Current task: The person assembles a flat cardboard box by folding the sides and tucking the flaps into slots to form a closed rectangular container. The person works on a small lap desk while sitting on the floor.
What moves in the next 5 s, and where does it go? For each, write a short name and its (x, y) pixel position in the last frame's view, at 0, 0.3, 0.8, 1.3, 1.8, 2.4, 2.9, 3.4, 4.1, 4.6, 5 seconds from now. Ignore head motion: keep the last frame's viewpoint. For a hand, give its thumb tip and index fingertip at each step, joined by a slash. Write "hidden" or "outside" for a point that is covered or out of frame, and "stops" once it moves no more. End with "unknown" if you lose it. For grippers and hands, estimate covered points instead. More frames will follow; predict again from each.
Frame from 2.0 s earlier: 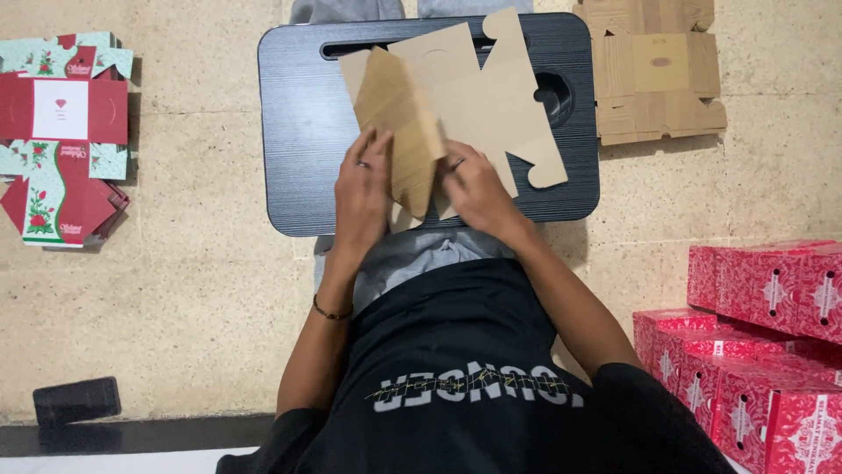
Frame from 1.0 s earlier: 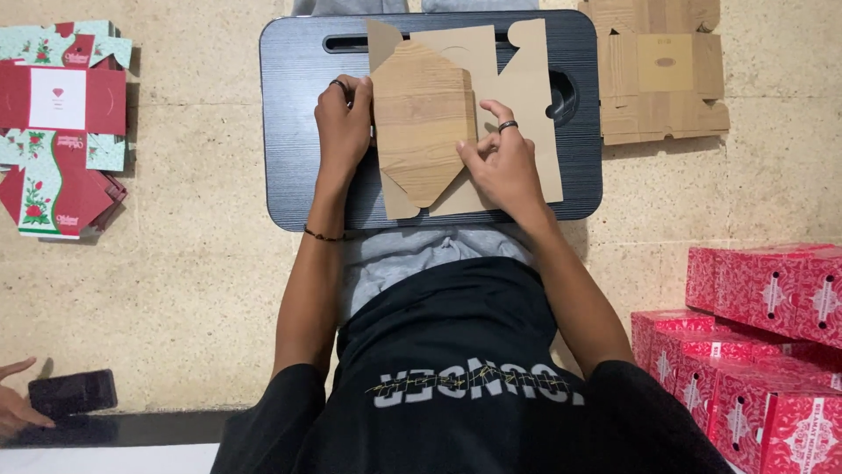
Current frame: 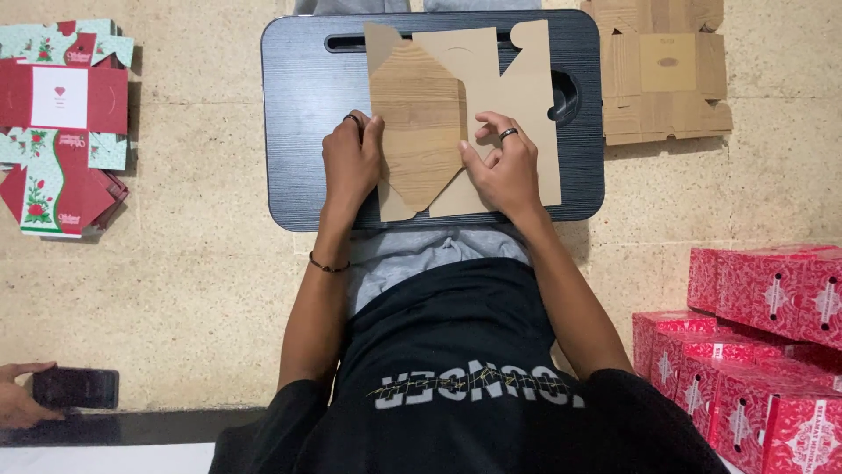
brown cardboard box: (463, 121) (465, 120) (465, 120) (469, 118) (473, 117) (473, 118) (470, 119) (466, 121) (457, 122) (458, 129) (438, 140)
left hand: (373, 116)/(373, 142) (376, 111)/(373, 144) (379, 132)/(372, 162) (377, 89)/(375, 103) (413, 162)/(357, 96) (414, 161)/(355, 95) (414, 160)/(352, 96) (422, 172)/(366, 98) (347, 128)/(366, 107) (345, 123)/(359, 109) (318, 121)/(329, 102)
right hand: (464, 146)/(477, 119) (465, 146)/(476, 122) (465, 147)/(475, 123) (446, 163)/(449, 141) (380, 139)/(411, 130) (364, 94)/(400, 88) (361, 129)/(391, 117) (433, 71)/(469, 69) (366, 219)/(378, 135) (371, 176)/(365, 153) (371, 201)/(345, 168)

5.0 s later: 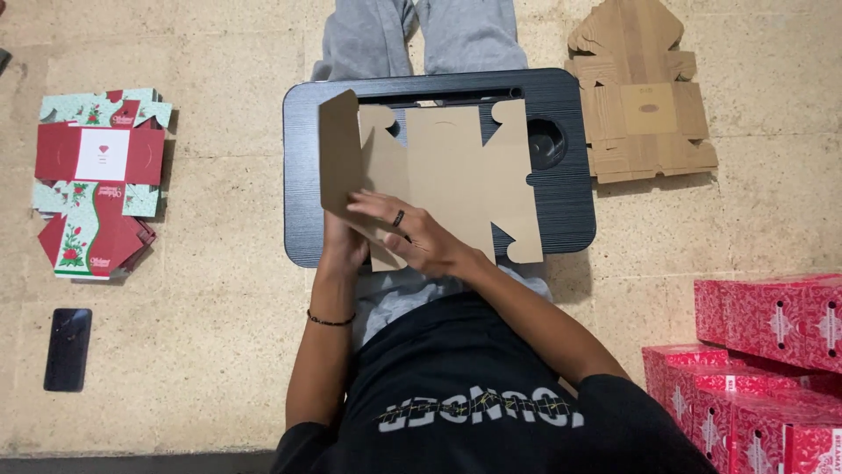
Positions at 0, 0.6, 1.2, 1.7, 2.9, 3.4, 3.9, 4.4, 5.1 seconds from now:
brown cardboard box: (437, 178) (445, 173) (464, 176) (460, 170) (439, 171) (440, 169) (442, 163) (437, 152) (435, 149)
left hand: (332, 165)/(341, 149) (336, 163)/(362, 141) (430, 188)/(407, 152) (444, 220)/(406, 149) (349, 185)/(344, 146) (335, 177)/(283, 160) (451, 245)/(462, 227) (436, 177)/(440, 161) (449, 191)/(453, 179)
right hand: (377, 231)/(354, 204) (427, 226)/(419, 197) (529, 153)/(519, 139) (499, 160)/(501, 135) (507, 186)/(545, 162) (536, 173)/(539, 158) (547, 173)/(536, 162) (519, 214)/(517, 198) (483, 186)/(485, 181)

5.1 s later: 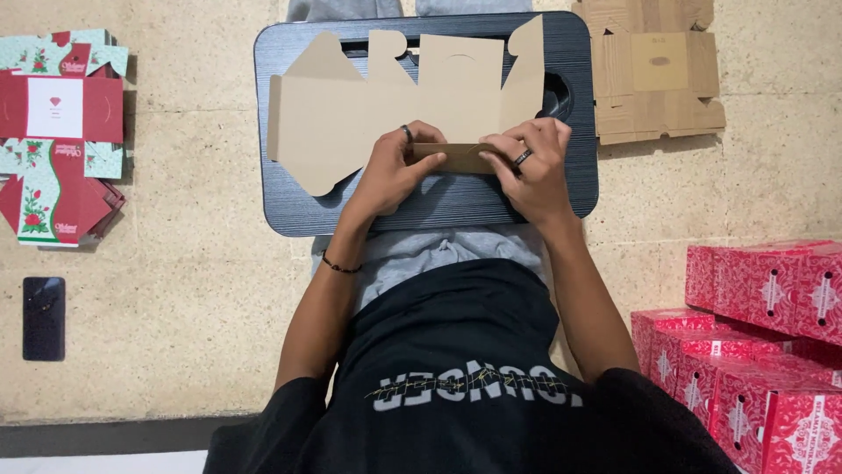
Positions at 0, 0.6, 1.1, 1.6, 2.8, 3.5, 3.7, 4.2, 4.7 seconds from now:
left hand: (443, 154)/(448, 140) (445, 151)/(448, 144) (443, 151)/(449, 150) (440, 153)/(447, 143) (381, 219)/(366, 181) (418, 162)/(422, 159) (430, 153)/(432, 155) (428, 143)/(434, 149) (434, 141)/(445, 143)
right hand: (481, 149)/(483, 143) (484, 145)/(488, 141) (475, 149)/(474, 139) (467, 148)/(464, 145) (475, 147)/(473, 150) stops

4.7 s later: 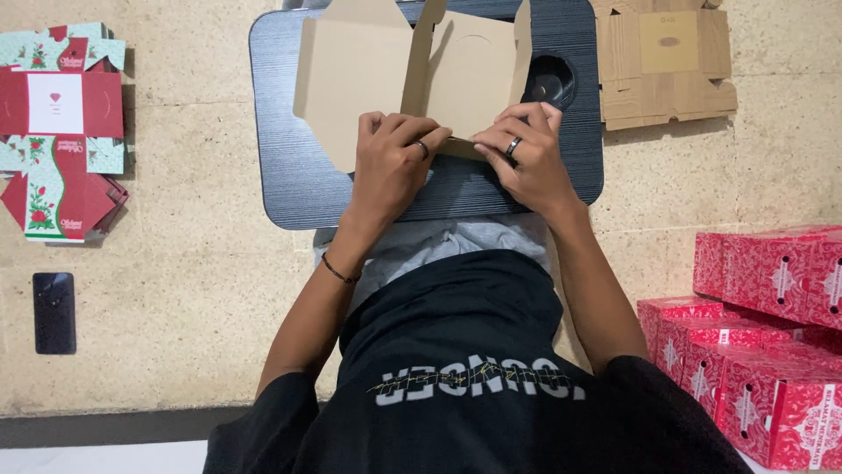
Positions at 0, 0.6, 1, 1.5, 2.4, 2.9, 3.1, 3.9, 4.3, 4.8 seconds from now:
brown cardboard box: (432, 82) (432, 79) (442, 84) (407, 84) (399, 96) (401, 106) (401, 102) (409, 112) (412, 110) (419, 104)
left hand: (432, 132)/(444, 134) (434, 153)/(465, 113) (445, 153)/(459, 152) (366, 138)/(370, 131) (450, 189)/(457, 189) (442, 181)/(446, 179) (423, 170)/(429, 171) (445, 234)/(446, 234) (443, 231)/(452, 222) (448, 244)/(450, 234)
right hand: (475, 141)/(473, 141) (473, 139)/(472, 136) (506, 126)/(502, 124) (538, 97)/(531, 90) (473, 137)/(495, 104) (479, 138)/(489, 123) (478, 137)/(485, 111) (458, 132)/(471, 125) (490, 106)/(487, 112) (483, 120)/(487, 113)

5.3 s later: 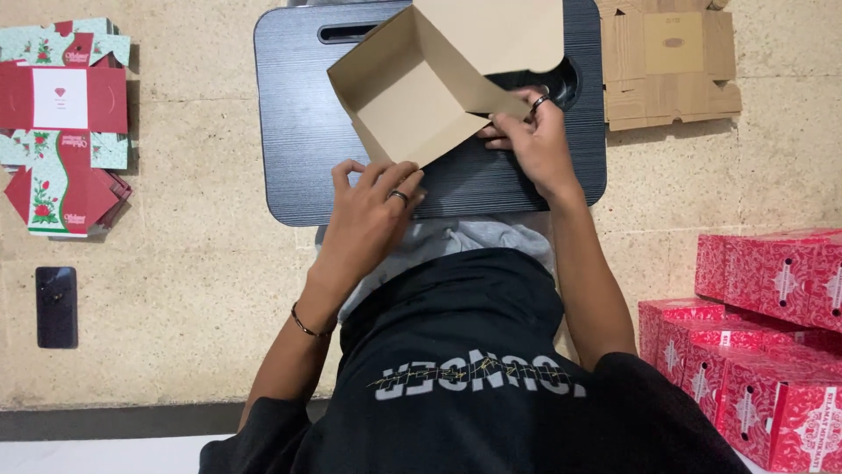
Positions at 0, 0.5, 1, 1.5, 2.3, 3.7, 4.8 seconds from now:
left hand: (418, 191)/(419, 175) (402, 160)/(401, 157) (393, 141)/(389, 134) (392, 136)/(375, 143) (409, 142)/(409, 134) (412, 133)/(414, 133) (359, 81)/(340, 51)
right hand: (495, 114)/(500, 102) (441, 157)/(454, 123) (429, 134)/(434, 135) (436, 133)/(436, 132) (437, 136)/(436, 138) (448, 125)/(452, 122) (442, 115)/(436, 126)

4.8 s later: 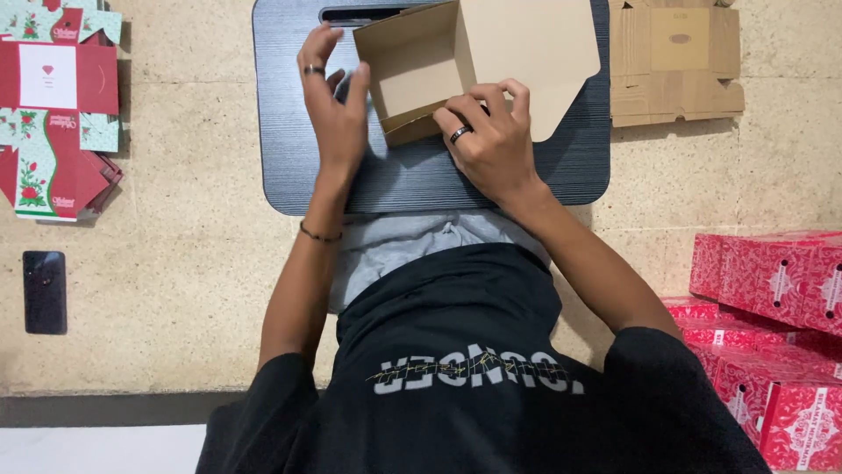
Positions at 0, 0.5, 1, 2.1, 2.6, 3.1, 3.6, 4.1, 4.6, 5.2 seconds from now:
brown cardboard box: (445, 68) (446, 70) (445, 72) (453, 88) (452, 86) (458, 89) (470, 106) (472, 114) stops
left hand: (363, 65)/(344, 32) (368, 57)/(370, 34) (369, 66)/(370, 45) (365, 47)/(368, 44) (350, 1)/(369, 22) (388, 35)/(394, 29) (415, 102)/(412, 49) (418, 115)/(420, 68) (422, 121)/(424, 74) (424, 133)/(421, 87)
right hand: (449, 104)/(442, 115) (458, 98)/(449, 107) (437, 128)/(433, 122) (540, 55)/(537, 47) outside (545, 23)/(533, 26) (519, 96)/(523, 43) (524, 106)/(522, 55) (524, 115)/(522, 64) (519, 125)/(520, 75)

